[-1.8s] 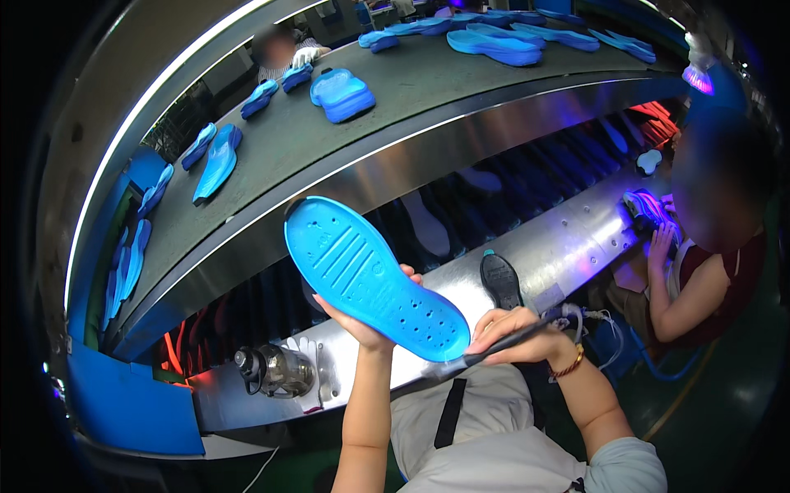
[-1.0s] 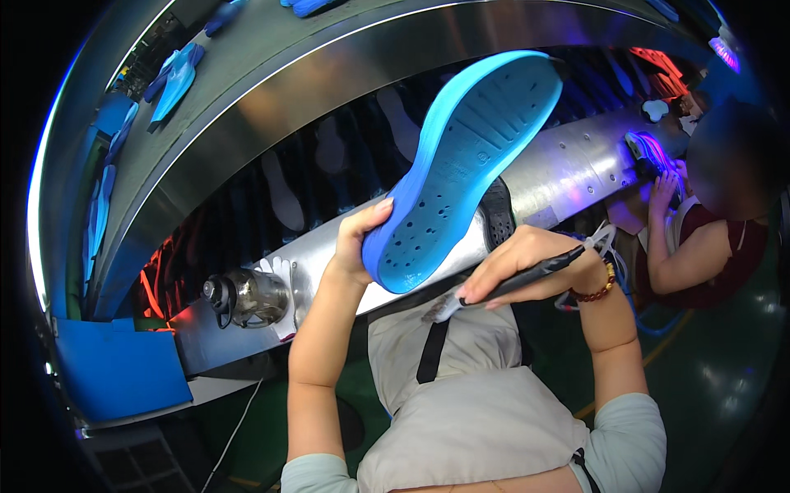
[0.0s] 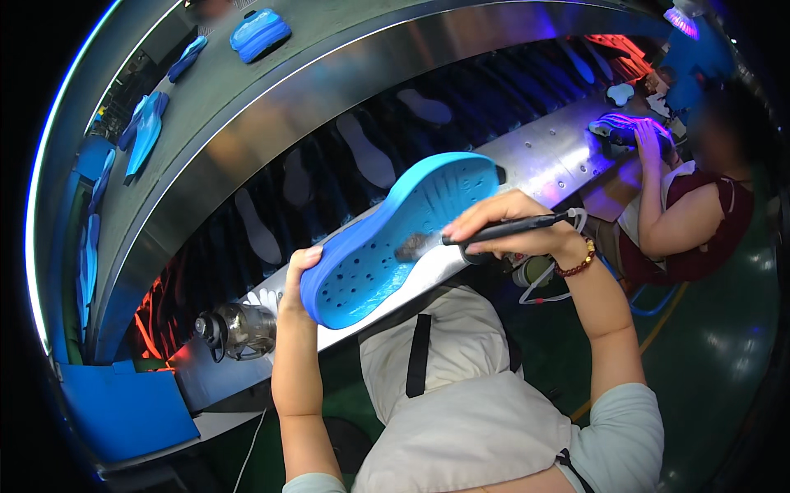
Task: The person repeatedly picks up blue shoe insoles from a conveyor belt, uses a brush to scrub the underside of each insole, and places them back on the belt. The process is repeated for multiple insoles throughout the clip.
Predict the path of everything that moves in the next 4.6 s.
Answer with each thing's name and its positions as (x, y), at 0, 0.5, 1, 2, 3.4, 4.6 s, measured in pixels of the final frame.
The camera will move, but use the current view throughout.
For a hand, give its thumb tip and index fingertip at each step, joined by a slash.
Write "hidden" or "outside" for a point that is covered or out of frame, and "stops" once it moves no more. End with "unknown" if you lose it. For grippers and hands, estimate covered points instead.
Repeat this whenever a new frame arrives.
black-handled brush with hose: (488, 233) (459, 237) (472, 254) (477, 260) (496, 247) (535, 297)
blue shoe sole: (397, 240) (398, 255) (384, 243) (361, 222) (374, 132) (477, 243)
left hand: (303, 249)/(338, 245) (338, 226)/(398, 210) (311, 221)/(377, 187) (286, 219)/(359, 175) (314, 210)/(370, 146) (419, 236)/(435, 239)
right hand: (476, 258)/(462, 242) (437, 247)/(431, 237) (443, 274)/(441, 264) (468, 281)/(460, 266) (464, 271)/(463, 251) (521, 300)/(507, 305)

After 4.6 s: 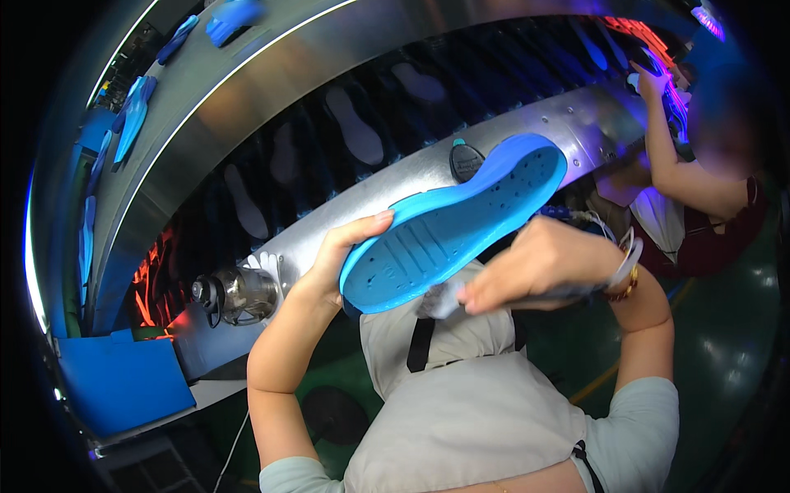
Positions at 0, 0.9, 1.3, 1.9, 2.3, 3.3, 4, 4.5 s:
black-handled brush with hose: (512, 296) (514, 234) (455, 187) (483, 141) (466, 230) (540, 170) (561, 177) (537, 183)
blue shoe sole: (454, 224) (425, 218) (426, 198) (422, 199) (397, 196) hidden hidden hidden
blue shoe sole: (233, 17) (233, 17) (233, 17) (233, 17) (233, 17) (233, 5) (241, 104) (424, 205)
left hand: (383, 215)/(410, 216) (371, 225)/(405, 217) (398, 216)/(411, 211) (388, 217)/(409, 209) (351, 222)/(374, 206) (251, 28)/(224, 22) (224, 207)/(252, 147) (405, 243)/(430, 203)
right hand: (495, 297)/(478, 302) (499, 250)/(483, 241) (428, 186)/(434, 205) (464, 138)/(460, 142) (451, 239)/(442, 231) (539, 172)/(535, 159) (555, 176)/(550, 160) (531, 189)/(522, 170)

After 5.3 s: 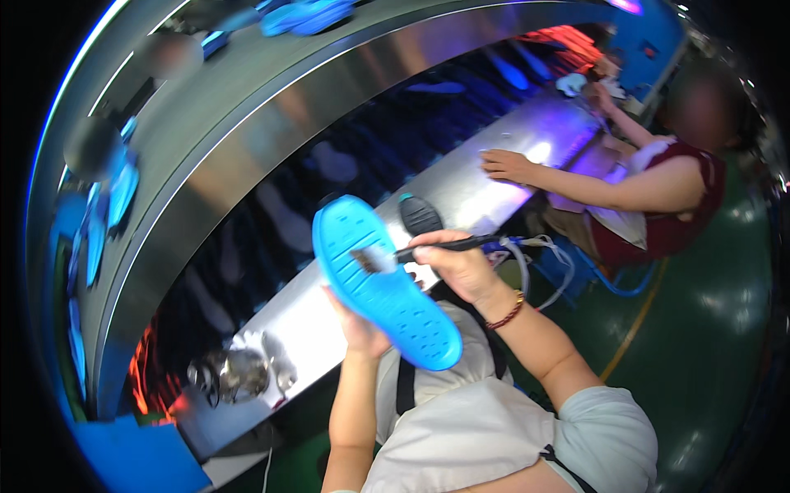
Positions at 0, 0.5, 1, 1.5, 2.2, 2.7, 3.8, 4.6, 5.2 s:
black-handled brush with hose: (426, 250) (393, 222) (424, 323) (392, 272) (411, 318) (414, 315) (421, 327) (445, 299) (404, 281)
blue shoe sole: (380, 283) (384, 291) (331, 299) (359, 300) (283, 299) (257, 296) (366, 255) (371, 309) (352, 309)
left hand: (317, 290)/(379, 256) (328, 290)/(391, 257) (283, 302)/(335, 263) (298, 302)/(346, 262) (248, 314)/(298, 249) (218, 319)/(259, 245) (306, 308)/(332, 284) (300, 318)/(326, 308) (295, 295)/(339, 260)
right hand: (421, 254)/(410, 243) (385, 224)/(380, 216) (409, 337)/(399, 327) (378, 291)/(366, 281) (402, 333)/(384, 325) (413, 329)/(397, 319) (414, 348)/(393, 343) (443, 316)/(422, 314) (393, 297)/(384, 286)

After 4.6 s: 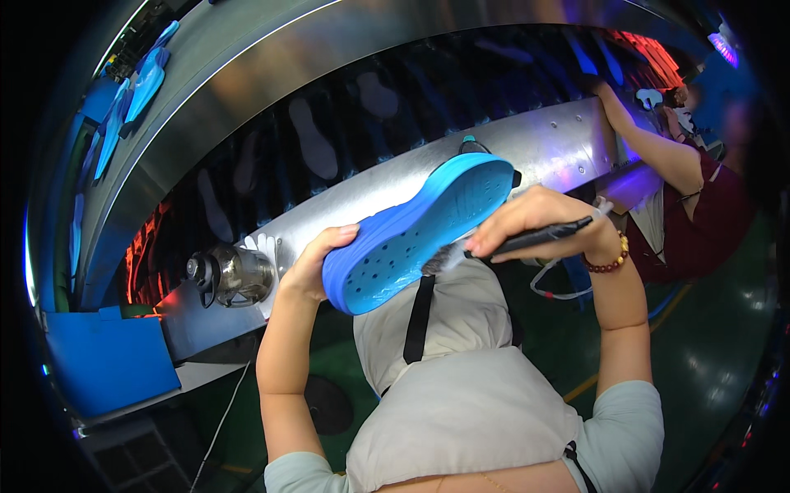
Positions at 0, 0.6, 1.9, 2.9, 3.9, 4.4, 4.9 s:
black-handled brush with hose: (509, 243) (464, 213) (486, 265) (485, 240) (464, 293) (493, 263) (528, 215)
blue shoe sole: (417, 234) (398, 229) (324, 192) (387, 137) (376, 121) (454, 193) (438, 215)
left hand: (333, 226)/(361, 224) (334, 200)/(393, 176) (236, 191)/(314, 131) (316, 190)/(372, 135) (302, 163)/(370, 121) (387, 169)/(423, 178) (377, 188)/(396, 199)
right hand: (499, 261)/(482, 251) (448, 226)/(440, 213) (472, 283)/(457, 269) (479, 249)/(474, 226) (449, 298)/(440, 290) (489, 270)/(469, 275) (518, 236)/(501, 226)

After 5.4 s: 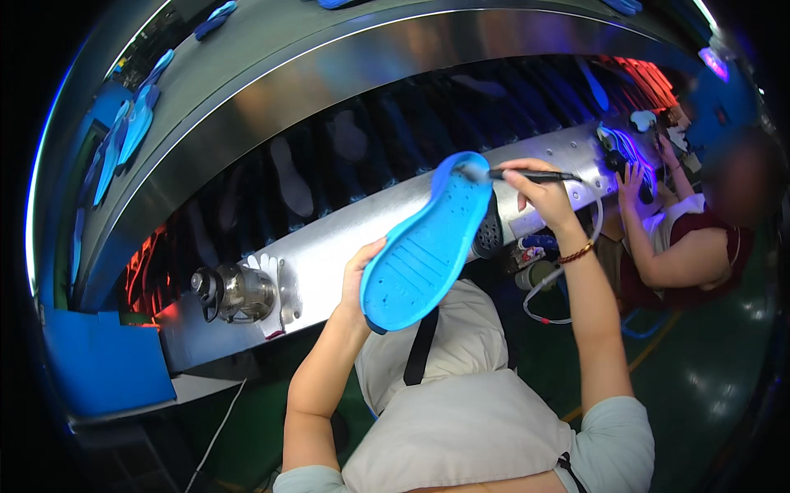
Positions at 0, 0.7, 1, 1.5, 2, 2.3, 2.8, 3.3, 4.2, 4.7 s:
black-handled brush with hose: (516, 175) (516, 233) (513, 237) (519, 239) (518, 239) (524, 235) (519, 235) (514, 239) (526, 235) (544, 215)
blue shoe sole: hidden outside outside outside outside outside outside outside outside (378, 133)
left hand: (379, 236)/(425, 234) (292, 74)/(307, 39) (663, 481)/outside unknown
right hand: (505, 176)/(499, 172) (517, 229)/(508, 223) (513, 231)/(505, 226) (520, 233)/(513, 229) (517, 234)/(510, 229) (524, 231)/(517, 227) (520, 229)/(510, 227) (514, 230)/(505, 230) (522, 232)/(516, 227) (539, 211)/(536, 206)

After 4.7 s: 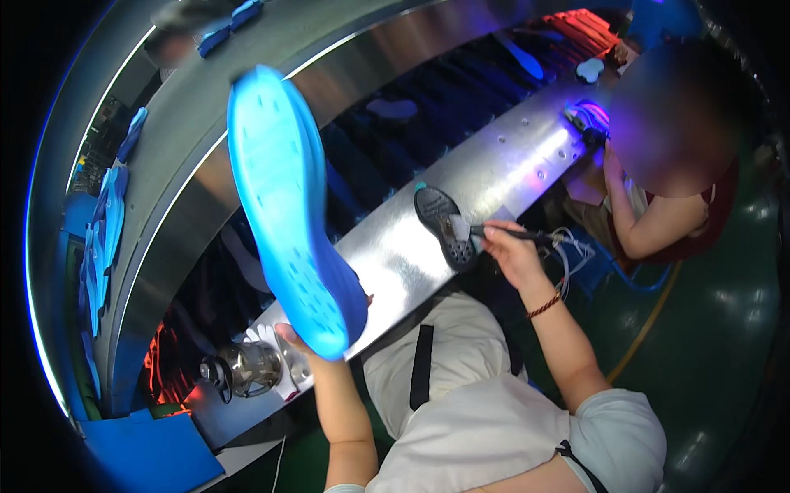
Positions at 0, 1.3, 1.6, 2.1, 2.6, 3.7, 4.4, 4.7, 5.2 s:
black-handled brush with hose: (496, 232) (410, 276) (410, 309) (420, 320) (423, 328) (432, 337) (463, 334) (459, 310) (480, 333)
blue shoe sole: (293, 216) (377, 301) (381, 302) (345, 294) (295, 301) (341, 242) (409, 300) (397, 308) (364, 308)
left hand: (279, 328)/(312, 277) (321, 309)/(371, 271) (318, 313)/(361, 275) (293, 317)/(336, 269) (253, 336)/(292, 267) (310, 330)/(340, 281) (345, 322)/(373, 307) (322, 328)/(358, 313) (262, 323)/(308, 290)
right hand: (489, 230)/(485, 223) (396, 302)/(390, 290) (399, 333)/(385, 321) (409, 344)/(392, 331) (418, 345)/(401, 334) (424, 356)/(406, 344) (452, 357)/(434, 353) (456, 331)/(435, 325) (475, 347)/(459, 334)

